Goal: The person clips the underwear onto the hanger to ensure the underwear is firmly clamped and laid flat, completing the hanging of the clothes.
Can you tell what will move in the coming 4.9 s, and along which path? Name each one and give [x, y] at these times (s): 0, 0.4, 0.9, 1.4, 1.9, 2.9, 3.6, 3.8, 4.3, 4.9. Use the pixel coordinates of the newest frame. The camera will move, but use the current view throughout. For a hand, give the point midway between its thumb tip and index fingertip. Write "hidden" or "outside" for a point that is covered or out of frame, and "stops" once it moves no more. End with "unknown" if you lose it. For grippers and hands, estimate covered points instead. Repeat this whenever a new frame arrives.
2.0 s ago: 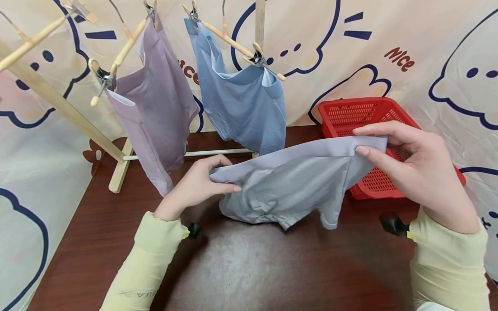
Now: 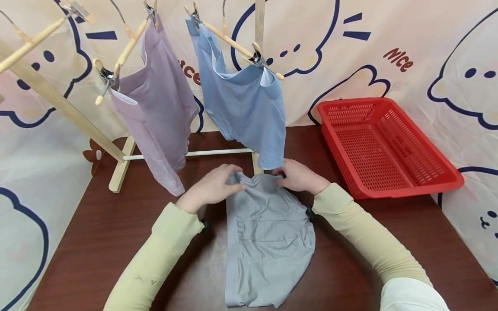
gray underwear: [267, 238] [267, 234] [265, 213] [265, 212] [264, 204] [264, 201] [270, 228] stops
left hand: [238, 179] [230, 172] [226, 156] [241, 267] [246, 233] [238, 241] [240, 265] [239, 216] [226, 175] [224, 163]
right hand: [268, 178] [266, 165] [280, 152] [300, 203] [293, 198] [292, 225] [300, 236] [293, 206] [276, 166] [280, 151]

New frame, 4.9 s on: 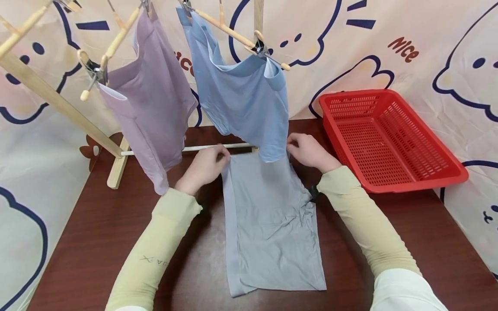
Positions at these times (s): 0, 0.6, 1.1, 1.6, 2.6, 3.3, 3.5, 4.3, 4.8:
left hand: [223, 158] [238, 172] [247, 214] [242, 221] [262, 207] [251, 227] [247, 218] [232, 180] [232, 179]
right hand: [280, 146] [273, 152] [290, 202] [300, 205] [304, 201] [272, 212] [273, 211] [273, 206] [271, 209]

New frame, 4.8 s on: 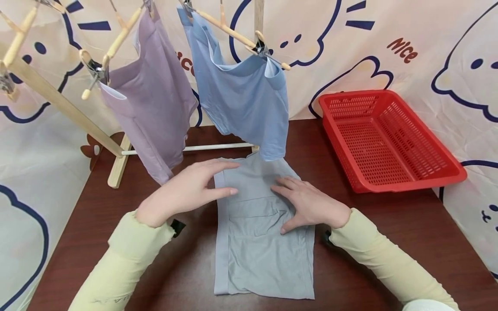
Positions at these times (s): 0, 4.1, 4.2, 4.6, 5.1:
wooden clip hanger: [20, 35] hidden outside [8, 61] [69, 104]

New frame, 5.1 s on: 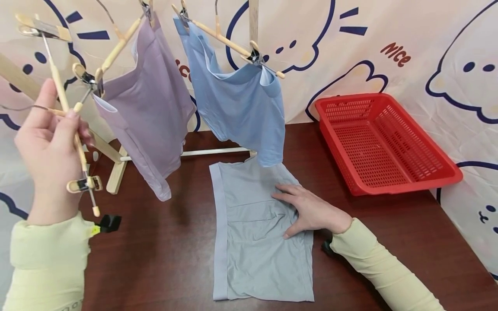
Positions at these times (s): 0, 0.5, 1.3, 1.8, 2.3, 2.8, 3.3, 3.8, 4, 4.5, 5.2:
wooden clip hanger: [68, 114] [73, 135] [130, 163] [192, 179] [218, 199] [227, 202] [233, 205] [227, 212] [227, 213] [216, 213] [212, 216]
left hand: [58, 93] [58, 115] [123, 144] [191, 163] [219, 190] [225, 194] [230, 199] [221, 210] [213, 206] [200, 205] [180, 194]
right hand: [273, 215] [274, 215] [273, 215] [273, 215] [269, 214] [241, 228] [239, 245] [239, 255] [235, 251] [225, 250] [220, 250]

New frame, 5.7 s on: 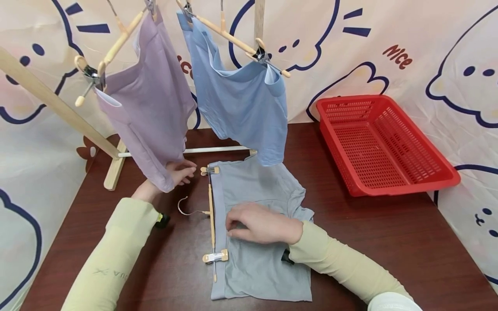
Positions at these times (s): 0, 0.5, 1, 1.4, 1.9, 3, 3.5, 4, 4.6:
gray underwear: [261, 242] [261, 242] [260, 230] [260, 230] [258, 231] stops
left hand: [189, 167] [191, 165] [193, 169] [195, 171] [197, 171] [202, 170] [201, 168] stops
right hand: [224, 233] [226, 187] [220, 157] [216, 156] [213, 163] [207, 162] [208, 161] [208, 160] [210, 156]

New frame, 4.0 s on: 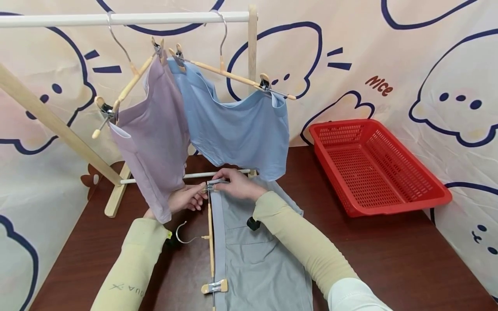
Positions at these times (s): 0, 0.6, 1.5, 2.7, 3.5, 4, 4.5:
right hand: [208, 184] [210, 179] [214, 181] [215, 178] [215, 175] stops

